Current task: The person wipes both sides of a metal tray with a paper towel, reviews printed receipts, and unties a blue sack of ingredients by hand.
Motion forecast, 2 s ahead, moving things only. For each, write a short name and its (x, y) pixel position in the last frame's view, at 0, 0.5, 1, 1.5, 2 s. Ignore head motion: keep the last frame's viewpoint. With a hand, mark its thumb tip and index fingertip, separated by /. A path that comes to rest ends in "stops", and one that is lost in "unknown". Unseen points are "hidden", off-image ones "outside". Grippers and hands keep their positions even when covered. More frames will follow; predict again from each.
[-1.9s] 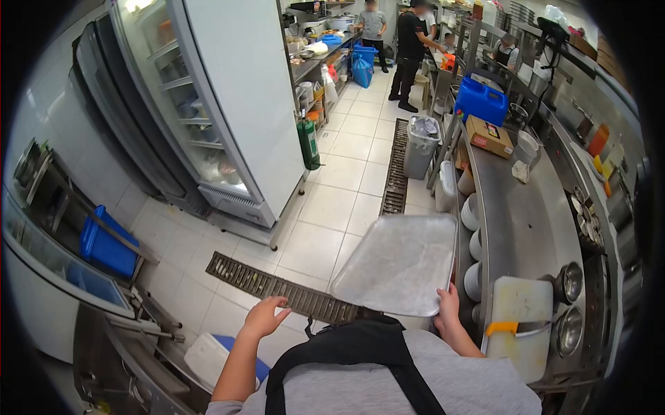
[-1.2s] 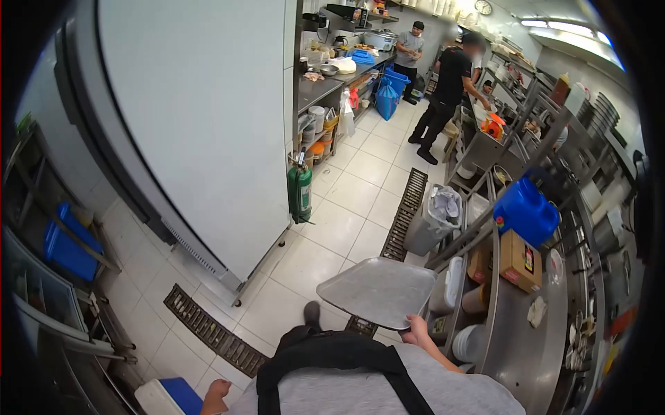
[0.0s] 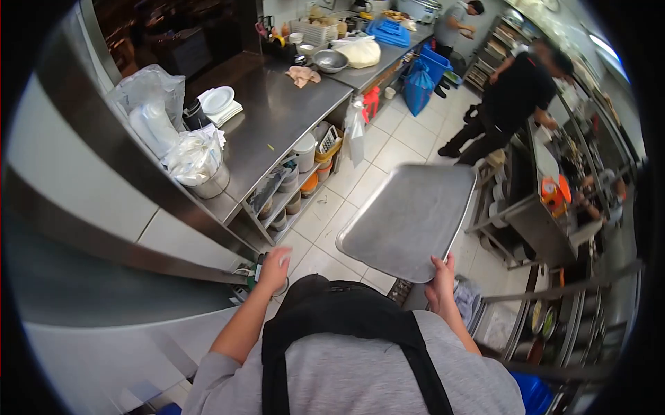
metal tray: (408, 220) (391, 101) (329, 71) (317, 101) (325, 98)
left hand: (287, 259)/(289, 250) (297, 153)/(294, 138) (284, 126)/(293, 129) (285, 144)/(275, 149) (324, 137)/(318, 126)
right hand: (433, 258)/(441, 248) (437, 131)/(439, 128) (380, 67)/(374, 64) (361, 95)/(354, 96) (361, 115)/(361, 110)

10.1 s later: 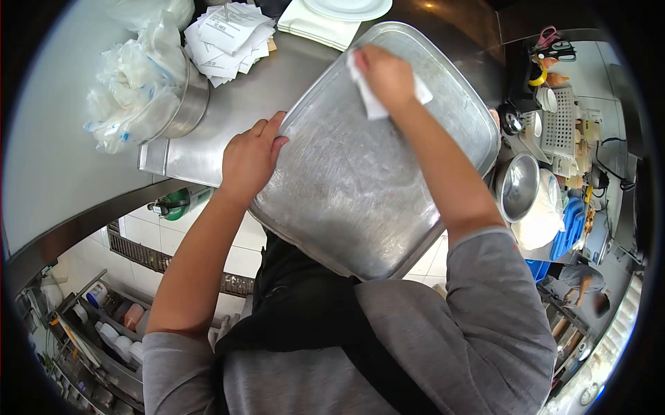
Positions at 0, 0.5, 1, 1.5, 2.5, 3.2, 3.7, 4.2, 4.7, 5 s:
metal tray: (372, 148) (368, 148) (370, 166) (364, 187) (371, 194) (378, 175) (372, 157) (372, 162) (384, 165) (390, 167)
white paper towel: (384, 91) (397, 66) (310, 165) (299, 190) hidden (486, 113) (399, 48) (462, 133) (444, 163) (394, 149)
left hand: (284, 139)/(280, 114) (283, 137)/(280, 116) (269, 134)/(280, 121) (288, 146)/(282, 125) (284, 140)/(283, 119) stops
right hand: (360, 55)/(367, 58) (363, 44)/(370, 44) (269, 172)/(268, 164) (270, 214)/(260, 210) (452, 180)/(453, 170) (487, 122)/(489, 114) (389, 29)/(390, 27) (425, 108)/(425, 101) (414, 163)/(415, 160) (360, 193)/(362, 190)

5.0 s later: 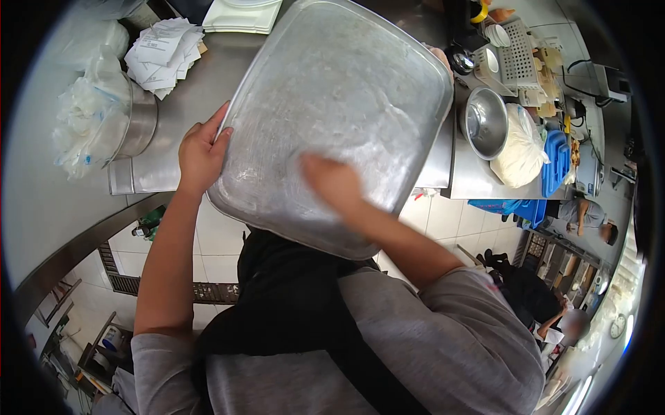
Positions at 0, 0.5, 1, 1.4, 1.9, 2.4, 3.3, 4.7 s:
white paper towel: (337, 110) (236, 117) (294, 65) (251, 195) (407, 168) (425, 218) (425, 218) (356, 139)
right hand: (315, 161)/(316, 158) (246, 115)/(247, 111) (285, 54)/(286, 48) (246, 216)/(237, 205) (407, 170)/(399, 153) unknown

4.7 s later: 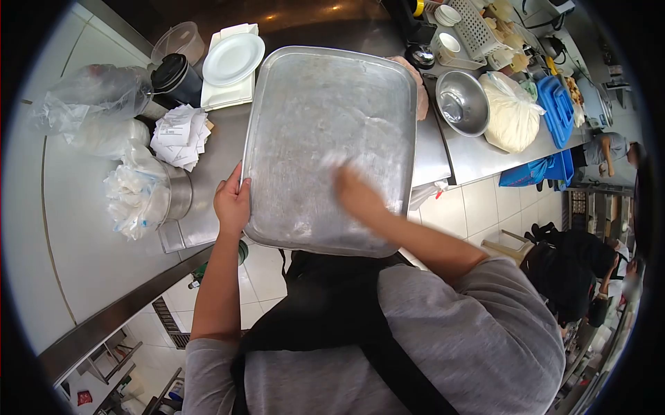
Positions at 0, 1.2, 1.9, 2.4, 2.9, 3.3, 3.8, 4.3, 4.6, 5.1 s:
metal tray: (329, 150) (329, 154) (329, 156) (332, 154) (345, 167) (384, 210) (363, 230) (330, 295) (328, 236) (331, 250)
white paper towel: (337, 163) (254, 228) (375, 133) (460, 214) (513, 264) (515, 255) (482, 242) (534, 262) hidden (502, 14)
left hand: (247, 182)/(241, 164) (245, 179)/(241, 167) (246, 181)/(240, 165) (251, 183)/(241, 162) (331, 258)/(355, 248) (337, 279)/(350, 277) (201, 325)/(175, 280) (266, 376)/(217, 352) (275, 355)/(240, 337) (275, 360)/(239, 337)
right hand: (344, 180)/(342, 174) (273, 241)/(255, 237) (384, 127)/(378, 118) (438, 175)/(430, 150) (496, 214)/(493, 195) (498, 216)/(501, 202) (448, 181)/(447, 164) (413, 145)/(447, 63) (340, 321)/(185, 332) (446, 37)/(428, 32)

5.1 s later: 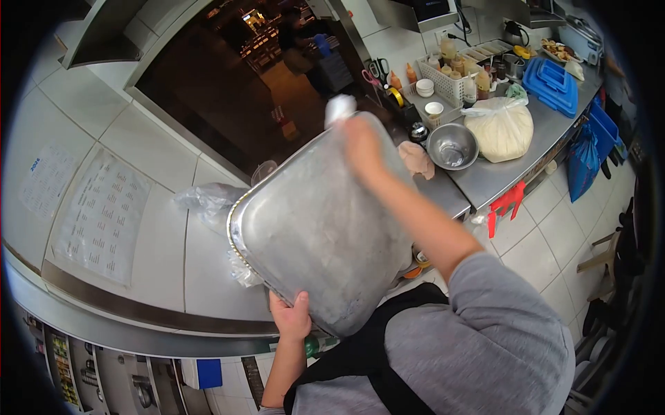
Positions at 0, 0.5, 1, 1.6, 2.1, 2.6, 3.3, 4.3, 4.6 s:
metal tray: (324, 226) (326, 226) (324, 225) (331, 240) (326, 240) (307, 239) (285, 240) (294, 239) (293, 246)
white paper towel: (341, 112) (388, 145) (372, 164) (404, 178) (396, 192) (308, 295) (215, 227) (329, 131) (391, 205)
left hand: (303, 293)/(287, 274) (268, 285)/(276, 266) (268, 281)/(275, 263) (267, 280)/(281, 266) (267, 273)/(280, 259) (260, 269)/(268, 254) (274, 276)/(278, 266) (245, 300)/(249, 289) (236, 304)/(240, 292)
right hand: (348, 131)/(346, 133) (377, 149)/(376, 149) (370, 177)/(370, 179) (399, 191)/(399, 191) (391, 211)/(388, 211) (328, 309)/(321, 303) (232, 246)/(226, 243) (329, 129)/(327, 130) (386, 196)/(386, 198)

